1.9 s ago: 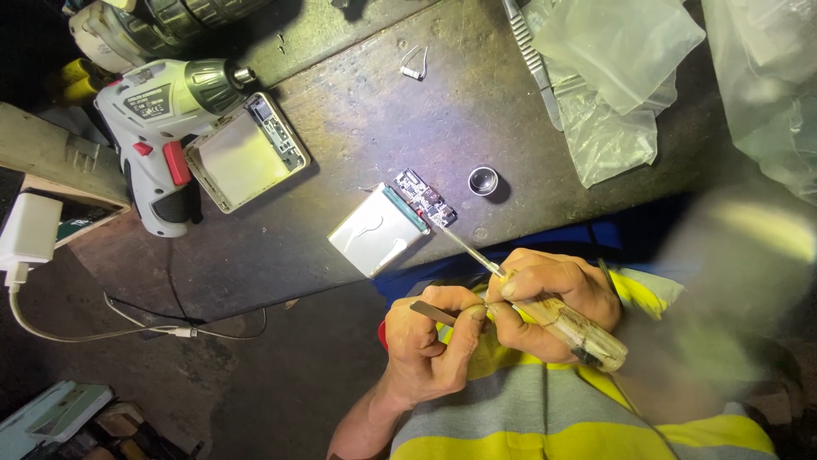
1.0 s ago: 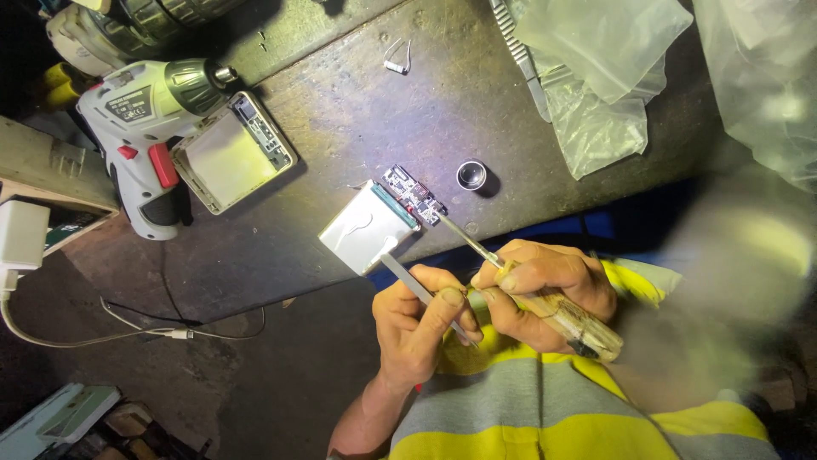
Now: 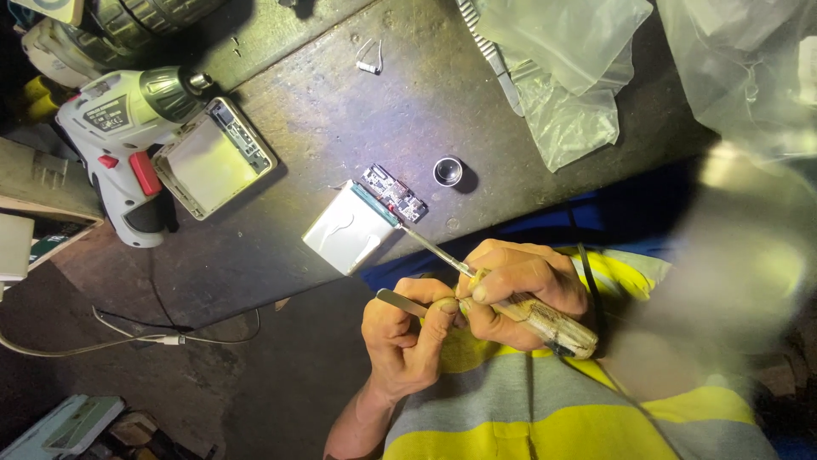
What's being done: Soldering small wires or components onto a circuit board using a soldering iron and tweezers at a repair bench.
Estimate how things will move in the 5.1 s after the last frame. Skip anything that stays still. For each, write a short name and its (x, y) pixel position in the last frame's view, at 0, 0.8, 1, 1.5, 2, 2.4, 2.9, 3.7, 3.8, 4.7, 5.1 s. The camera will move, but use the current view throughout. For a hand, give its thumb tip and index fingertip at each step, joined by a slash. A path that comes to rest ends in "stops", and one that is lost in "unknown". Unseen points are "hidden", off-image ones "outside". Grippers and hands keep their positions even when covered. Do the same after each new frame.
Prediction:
soldering iron with worn cream handle: (513, 304) (528, 312) (523, 309) (530, 247) (514, 246) (514, 243) (515, 244) (524, 239) (534, 242) (521, 317) (510, 310)
metal tweezers: (420, 310) (435, 325) (433, 321) (388, 296) (381, 310) (392, 298) (391, 295) (367, 290) (354, 287) (362, 282) (364, 280)
tiny electronic component: hidden hidden hidden (477, 250) (463, 246) (465, 243) (464, 243) (434, 234) (417, 226) (410, 216) (411, 215)
left hand: (450, 301)/(453, 307) (453, 317)/(454, 326) (456, 313)/(464, 310) (417, 291)/(412, 269) (401, 311)/(397, 292) (416, 296)/(412, 279) (416, 289)/(412, 276) (392, 278)/(385, 271) (375, 273)/(369, 265) (379, 265)/(382, 263) (383, 264)/(382, 257)
right hand: (459, 293)/(484, 291) (478, 313)/(508, 304) (475, 304)/(501, 296) (485, 237)/(507, 229) (474, 219)/(487, 223) (472, 224)/(488, 220) (471, 224)/(489, 217) (489, 233)/(510, 220) (501, 248)/(513, 228) (487, 312)/(492, 289) (463, 307)/(468, 287)

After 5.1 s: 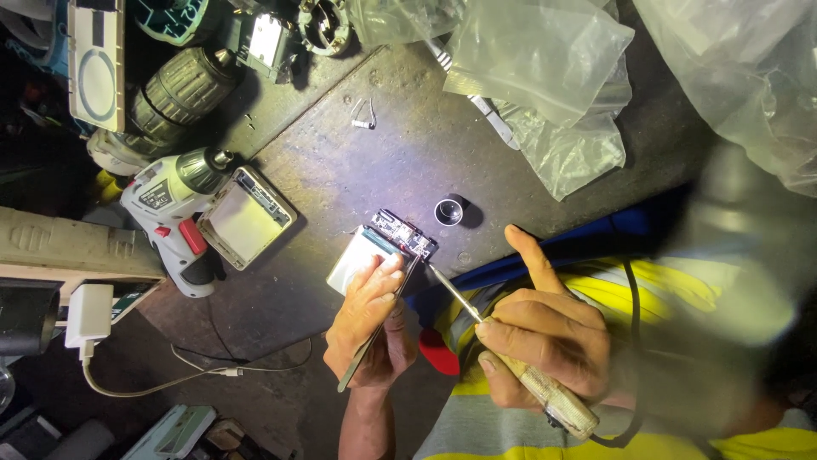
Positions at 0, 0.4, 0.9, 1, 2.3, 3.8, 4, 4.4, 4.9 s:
soldering iron with worn cream handle: (513, 356) (504, 357) (494, 356) (491, 356) (485, 355) (491, 350) stops
metal tweezers: (379, 323) (381, 326) (382, 325) (382, 325) (381, 325) (404, 330) (407, 330) (400, 330) (391, 330)
left hand: (397, 305)/(394, 300) (395, 307)/(397, 301) (395, 309)/(395, 301) (397, 310)/(395, 301) (396, 309)/(396, 303) (420, 317)/(411, 305) (430, 343)/(414, 305) (417, 320)/(409, 304) (403, 315)/(401, 307)
right hand: (469, 352)/(466, 336) (479, 339)/(476, 326) (470, 332)/(466, 322) (465, 331)/(462, 325) (456, 328)/(457, 324) (465, 325)/(462, 318) stops

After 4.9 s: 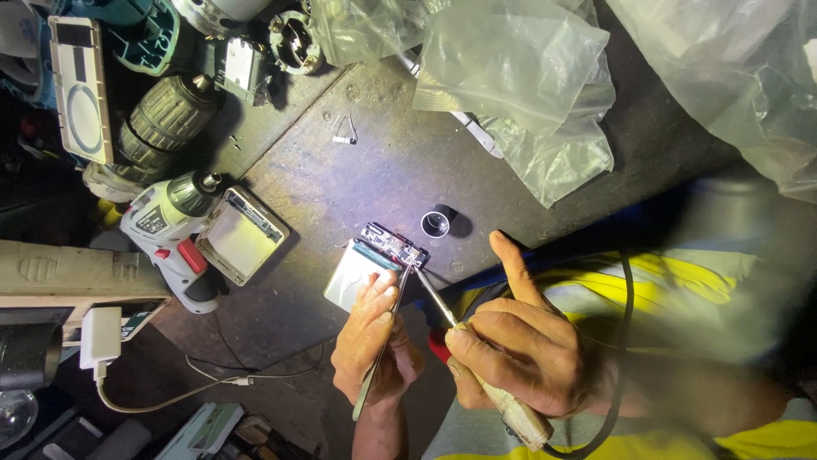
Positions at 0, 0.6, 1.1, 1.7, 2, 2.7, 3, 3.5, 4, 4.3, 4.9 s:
left hand: (396, 326)/(391, 320) (397, 325)/(392, 320) (396, 325)/(392, 316) (398, 323)/(394, 316) (401, 323)/(394, 316) (399, 324)/(394, 317) (398, 323)/(394, 315) (399, 322)/(395, 313) (402, 323)/(397, 314) (401, 323)/(398, 315) (415, 335)/(405, 319)
right hand: (454, 343)/(449, 340) (449, 344)/(443, 341) (451, 345)/(443, 344) (457, 340)/(449, 341) (457, 341)/(449, 342) (460, 337)/(450, 341) (458, 335)/(447, 340) (458, 336)/(445, 339) (455, 338)/(450, 341) (458, 336)/(452, 340) (464, 328)/(455, 330)

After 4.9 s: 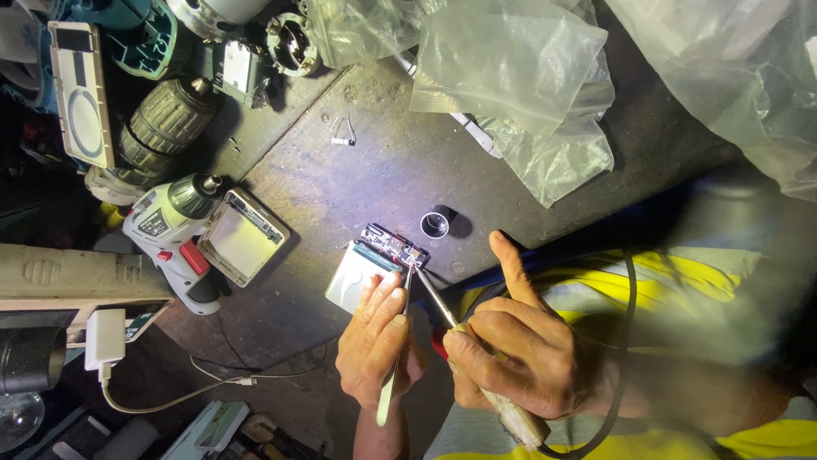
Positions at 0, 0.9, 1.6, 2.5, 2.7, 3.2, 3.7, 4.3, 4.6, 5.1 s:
metal tweezers: (396, 345) (398, 347) (398, 347) (407, 346) (408, 347) (409, 349) stops
left hand: (413, 336)/(403, 321) (418, 342)/(405, 325) (415, 335)/(405, 326) (428, 363)/(410, 324) (429, 365)/(411, 324) (428, 348)/(413, 326) (436, 362)/(415, 324) (437, 361)/(418, 325) (437, 364)/(418, 326) (438, 357)/(418, 325)
right hand: (461, 330)/(451, 333) (460, 332)/(448, 335) (461, 329)/(450, 331) (454, 343)/(441, 341) (449, 342)/(440, 339) (455, 348)/(446, 344) (456, 348)/(446, 344) (456, 347)/(445, 344) (462, 342)/(441, 342) (452, 339)/(439, 346)

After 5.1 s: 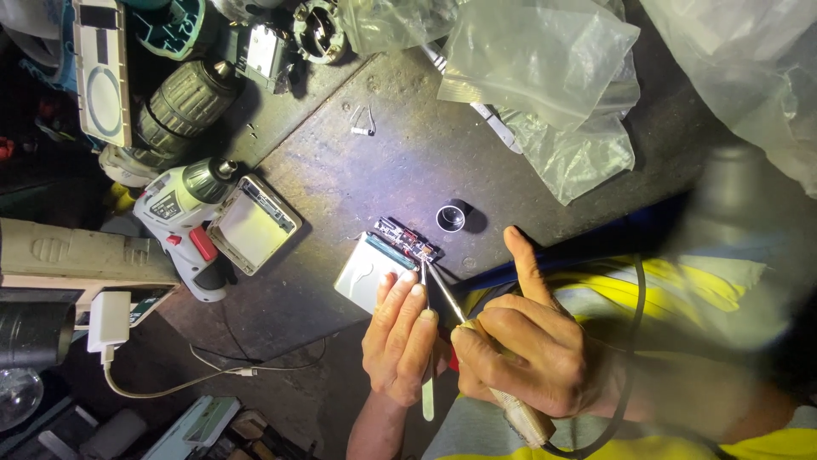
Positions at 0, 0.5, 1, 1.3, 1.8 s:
right hand: (467, 330)/(456, 335) (468, 326)/(454, 334) (471, 329)/(454, 335) (472, 329)/(455, 334) (476, 348)/(472, 346)

